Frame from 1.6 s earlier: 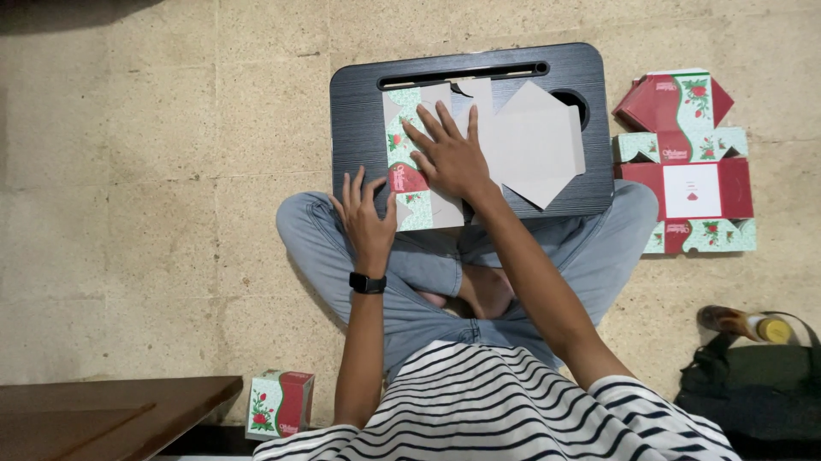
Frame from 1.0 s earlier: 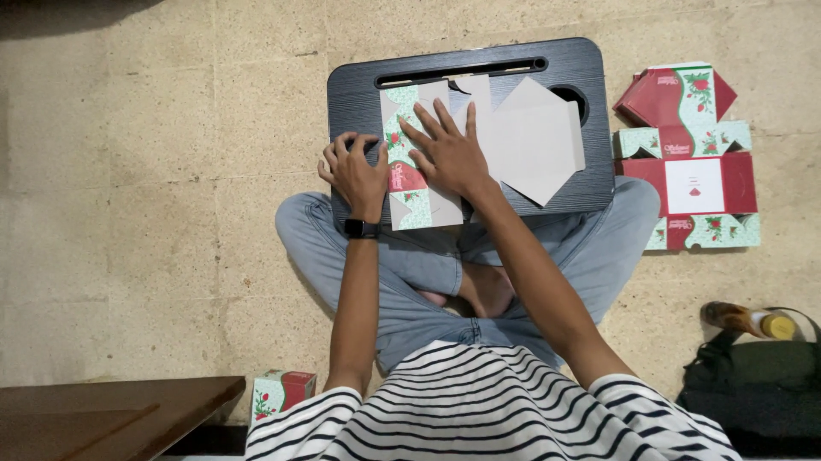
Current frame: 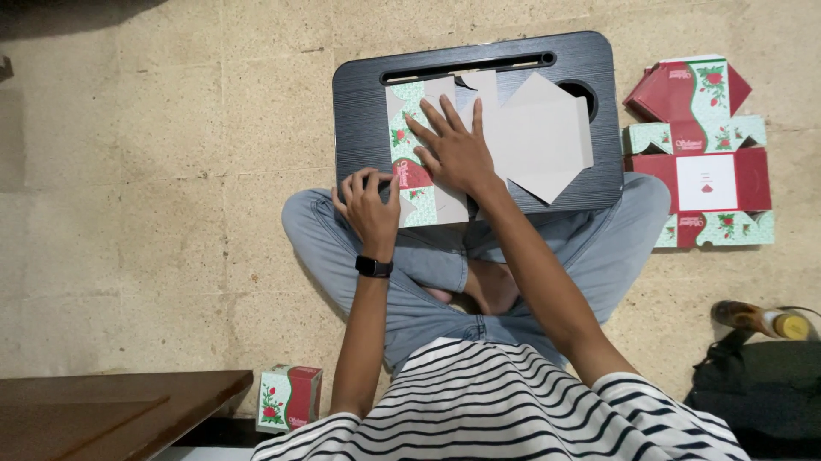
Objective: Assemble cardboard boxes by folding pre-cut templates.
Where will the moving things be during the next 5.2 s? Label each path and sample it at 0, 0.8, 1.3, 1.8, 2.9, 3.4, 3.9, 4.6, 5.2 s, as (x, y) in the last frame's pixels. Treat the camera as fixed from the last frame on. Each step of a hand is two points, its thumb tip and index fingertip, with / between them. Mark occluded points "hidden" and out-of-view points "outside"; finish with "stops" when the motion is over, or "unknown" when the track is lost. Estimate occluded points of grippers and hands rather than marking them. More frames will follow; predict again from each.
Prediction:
red and mint floral cardboard box template: (482, 145) (476, 147) (478, 148) (442, 157) stops
left hand: (397, 178)/(389, 181) (428, 194)/(421, 184) (439, 191)/(419, 182) (421, 182)/(421, 184) (433, 190)/(429, 170) (447, 189)/(427, 170) stops
right hand: (413, 149)/(404, 121) (555, 144)/(587, 113) (564, 160)/(600, 132) (452, 210)/(458, 170) (494, 119)/(513, 124) (493, 125)/(512, 126) (498, 158)/(515, 161) (497, 174)/(514, 177) (495, 174)/(513, 176)

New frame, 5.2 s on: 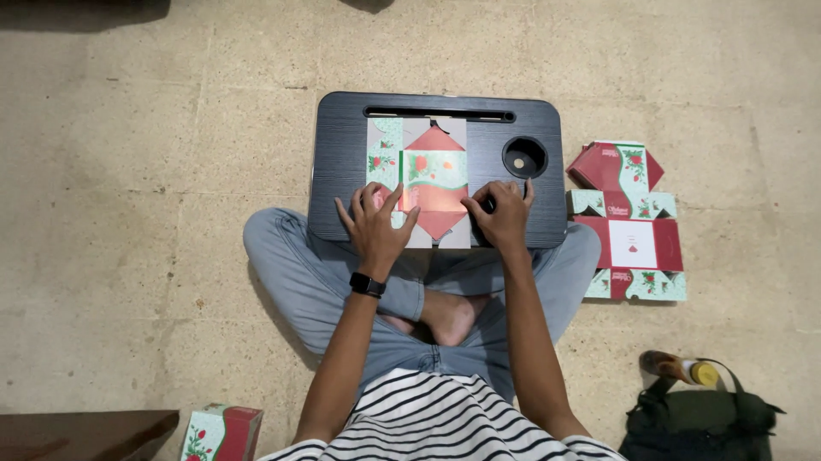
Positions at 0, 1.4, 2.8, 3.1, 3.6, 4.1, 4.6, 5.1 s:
red and mint floral cardboard box template: (418, 182) (416, 180) (423, 190) (426, 189) (435, 191) (458, 189) stops
left hand: (418, 209)/(400, 189) (413, 207)/(386, 177) (359, 218)/(355, 190) (369, 209)/(340, 180) (415, 184)/(402, 154) (480, 216)/(463, 191) (425, 186)/(434, 176) (415, 162)/(405, 165)
right hand: (463, 200)/(478, 203) (433, 199)/(455, 180) (481, 226)/(455, 199) (436, 223)/(446, 194) (467, 203)/(459, 182) (506, 191)/(515, 169) (451, 201)/(447, 174) (450, 200)/(447, 173)

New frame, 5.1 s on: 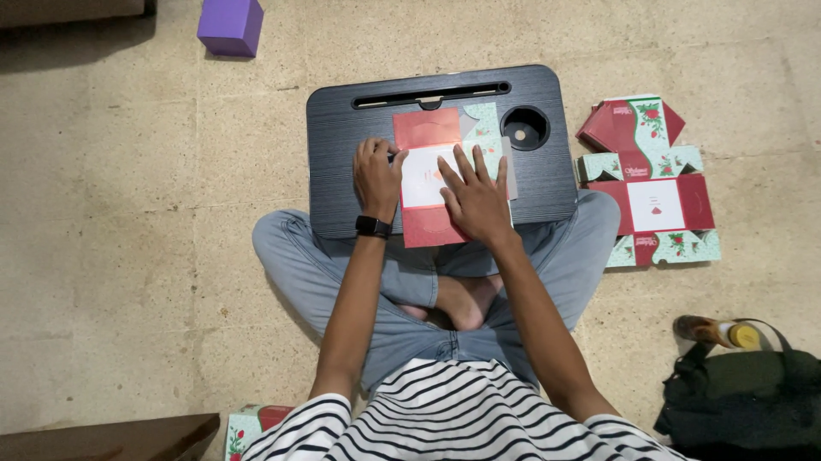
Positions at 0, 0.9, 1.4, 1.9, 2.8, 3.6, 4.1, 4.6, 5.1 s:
left hand: (406, 152)/(396, 156) (407, 196)/(395, 202) (406, 209)/(395, 215) (406, 210)/(393, 219) (406, 207)/(393, 210) (399, 221)/(390, 215) (348, 224)/(308, 228) (308, 206)/(314, 201) (335, 219)/(324, 214)
right hand: (442, 189)/(438, 161) (441, 191)/(438, 163) (441, 190)/(438, 163) (440, 190)/(437, 162) (440, 191)/(437, 162) (437, 194)/(434, 165) (570, 176)/(611, 163) (553, 181)/(554, 184) (541, 192)/(543, 204)

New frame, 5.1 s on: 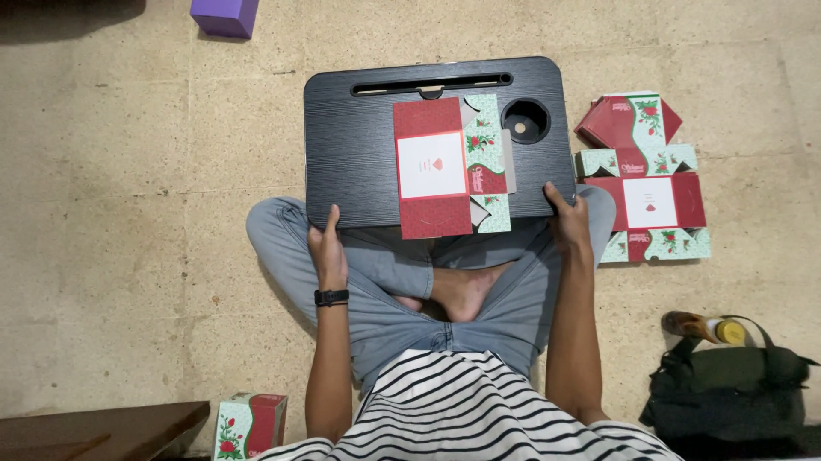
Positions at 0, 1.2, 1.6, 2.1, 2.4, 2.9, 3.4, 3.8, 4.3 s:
red and mint floral cardboard box template: (452, 165) (449, 156) (413, 161) (380, 180) (361, 198) (369, 192) (368, 189) stops
left hand: (335, 201)/(323, 196) (446, 242)/(412, 198) (392, 217)/(382, 200) (330, 238)/(314, 245) (367, 232)/(362, 241) (433, 212)/(429, 211) (429, 206)/(401, 181) (430, 201)/(400, 177) (417, 202)/(400, 176)
right hand: (544, 179)/(546, 192) (500, 199)/(503, 204) (402, 222)/(400, 201) (440, 257)/(436, 206) (448, 233)/(430, 215) (449, 207)/(456, 206) (445, 205)/(458, 185) (439, 202)/(471, 182) (450, 197)/(479, 183)

